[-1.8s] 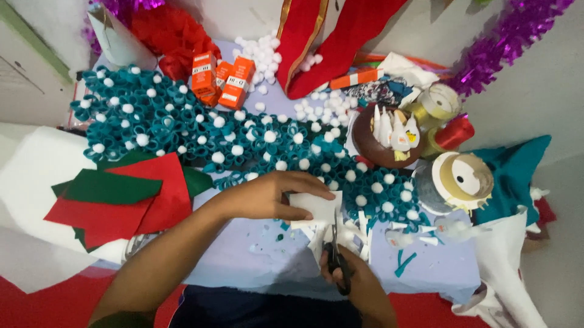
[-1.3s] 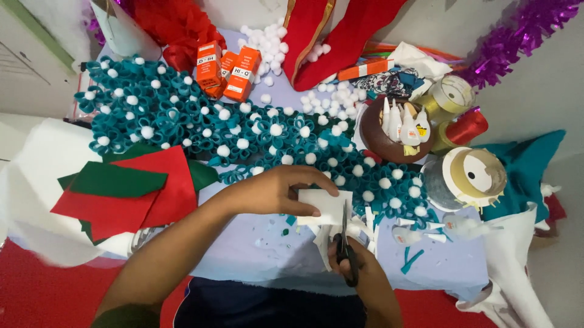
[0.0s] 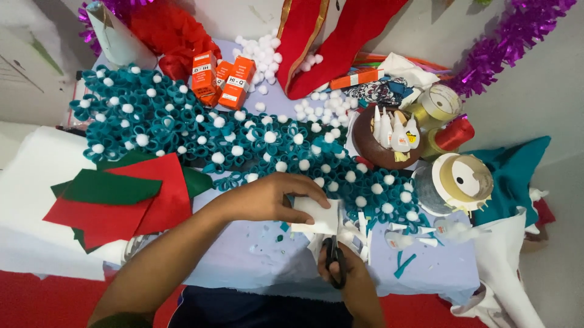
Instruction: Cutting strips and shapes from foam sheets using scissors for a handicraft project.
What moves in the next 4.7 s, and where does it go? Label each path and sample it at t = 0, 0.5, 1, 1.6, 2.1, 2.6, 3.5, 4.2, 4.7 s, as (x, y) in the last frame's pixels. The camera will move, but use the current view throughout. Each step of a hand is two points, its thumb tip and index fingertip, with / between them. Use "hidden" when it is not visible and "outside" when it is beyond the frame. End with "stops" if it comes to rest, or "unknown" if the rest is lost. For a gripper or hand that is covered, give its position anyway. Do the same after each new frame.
small white foam piece: (316, 216) (317, 216) (317, 215) (316, 214) (313, 214) (313, 219) (324, 184) (320, 193) (321, 199)
left hand: (311, 222)/(328, 207) (310, 222)/(327, 207) (310, 222)/(328, 207) (309, 219)/(327, 206) (309, 219)/(327, 204) (309, 224)/(327, 211) (313, 188)/(323, 180) (311, 196)/(324, 187) (311, 200)/(324, 191)
right hand: (335, 258)/(318, 250) (337, 251)/(318, 257) (336, 257)/(319, 262) (336, 253)/(320, 262) (333, 253)/(320, 257) (337, 257)/(321, 253) (339, 250)/(327, 250) (327, 271)/(318, 253) (335, 259)/(317, 257)

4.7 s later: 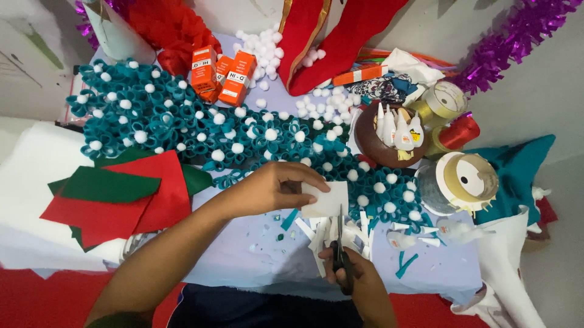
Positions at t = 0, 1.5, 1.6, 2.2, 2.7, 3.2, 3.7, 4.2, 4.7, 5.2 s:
small white foam piece: (325, 200) (323, 199) (324, 199) (324, 205) (325, 205) (325, 204) (324, 207) (326, 208) (324, 212) (325, 217)
left hand: (314, 200)/(328, 190) (314, 201)/(328, 189) (314, 200)/(328, 189) (314, 206)/(330, 195) (313, 207)/(330, 195) (315, 205)/(331, 193) (315, 208)/(331, 197) (316, 210)/(332, 199) (313, 212)/(331, 202) (315, 216)/(333, 207)
right hand: (338, 260)/(320, 257) (340, 261)/(323, 263) (338, 260)/(322, 263) (342, 259)/(324, 260) (338, 256)/(328, 246) (346, 247)/(332, 239) (341, 263)/(321, 258) (347, 270)/(324, 259) (346, 274)/(321, 262) (338, 260)/(321, 256)

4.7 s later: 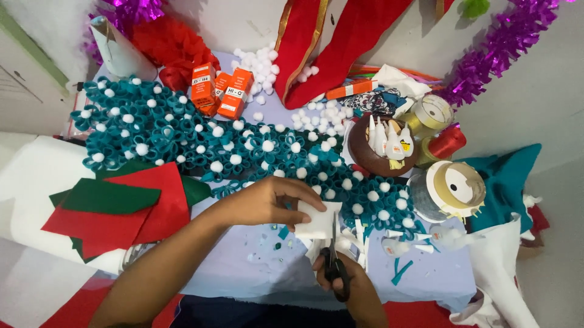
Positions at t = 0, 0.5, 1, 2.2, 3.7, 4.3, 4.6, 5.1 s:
small white foam piece: (317, 220) (318, 224) (317, 221) (316, 204) (317, 212) stops
left hand: (307, 220)/(324, 209) (309, 223)/(326, 214) (310, 221)/(326, 211) (310, 212)/(325, 195) stops
right hand: (340, 281)/(316, 271) (332, 267)/(316, 264) (338, 263)/(320, 267) (320, 268)/(313, 268) (327, 261)/(313, 266) (330, 260)/(312, 265) (327, 261)/(312, 266) (333, 262)/(312, 267)

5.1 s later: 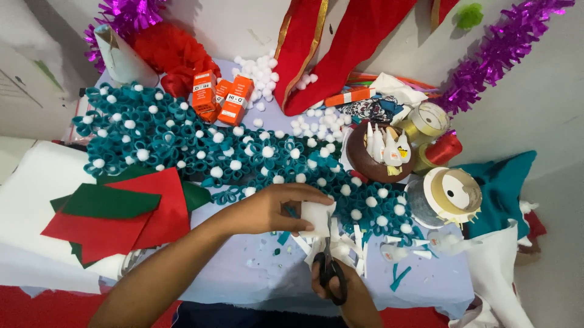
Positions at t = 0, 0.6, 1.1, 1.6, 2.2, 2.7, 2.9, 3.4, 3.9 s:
small white foam piece: (316, 219) (317, 223) (317, 225) (320, 220) (318, 225) (315, 221) (316, 210) (320, 207) (320, 206)
left hand: (311, 226)/(331, 202) (311, 230)/(333, 205) (313, 233)/(337, 205) (314, 216)/(327, 187) (316, 216)/(325, 199) (316, 211)/(320, 203) (312, 203)/(322, 200) (315, 212)/(327, 195) (314, 214)/(325, 198)
right hand: (334, 269)/(312, 274) (332, 271)/(310, 276) (325, 260)/(313, 269) (326, 261)/(317, 267) (326, 260)/(314, 268) (330, 262)/(315, 272) (333, 271)/(310, 274) (320, 271)/(308, 271) (322, 266)/(311, 271)

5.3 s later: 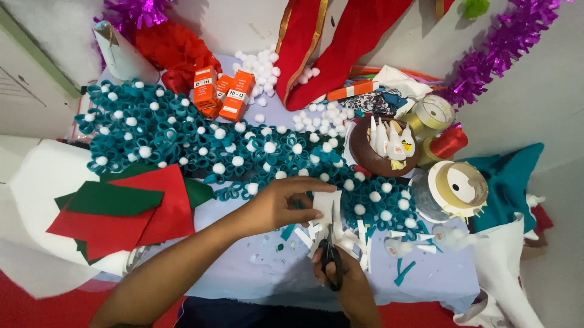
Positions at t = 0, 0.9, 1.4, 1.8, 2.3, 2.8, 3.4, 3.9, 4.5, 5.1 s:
black-handled scissors: (330, 248) (331, 247) (330, 244) (332, 242) (338, 246) (321, 261) (327, 252) stops
small white foam piece: (326, 207) (326, 211) (326, 213) (325, 213) (323, 207) (326, 197) (327, 204) (326, 202) (323, 198) (324, 194)
left hand: (321, 215)/(335, 190) (321, 219)/(329, 204) (323, 225)/(323, 209) (323, 224)/(329, 210) (321, 217)/(326, 201) (319, 209)/(326, 193) (318, 214)/(334, 190) (319, 213)/(334, 184) (316, 210)/(331, 179) (317, 211)/(331, 177)
right hand: (332, 256)/(313, 261) (332, 256)/(313, 262) (328, 253)/(315, 256) (329, 252)/(317, 249) (343, 252)/(324, 248) (321, 279)/(301, 260) (324, 265)/(309, 258) (328, 260)/(314, 262) (329, 259)/(313, 266) (325, 266)/(317, 263)

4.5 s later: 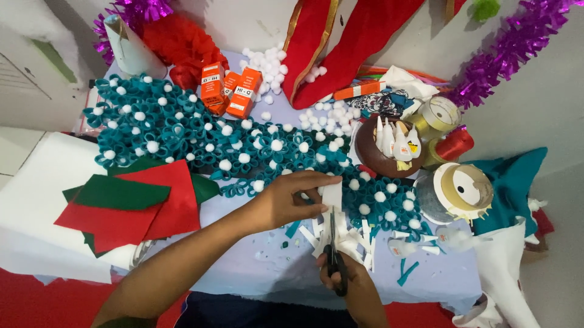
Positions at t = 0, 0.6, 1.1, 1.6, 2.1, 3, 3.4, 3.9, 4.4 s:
left hand: (324, 210)/(340, 179) (325, 210)/(340, 177) (327, 214)/(344, 183) (325, 220)/(346, 190) (328, 217)/(345, 185) (329, 215)/(344, 181) (332, 218)/(347, 185) stops
right hand: (335, 259)/(318, 266) (329, 265)/(321, 263) (336, 265)/(318, 264) (334, 259)/(316, 258) (335, 256)/(315, 257) (332, 251)/(315, 258) (335, 248)/(314, 255) stops

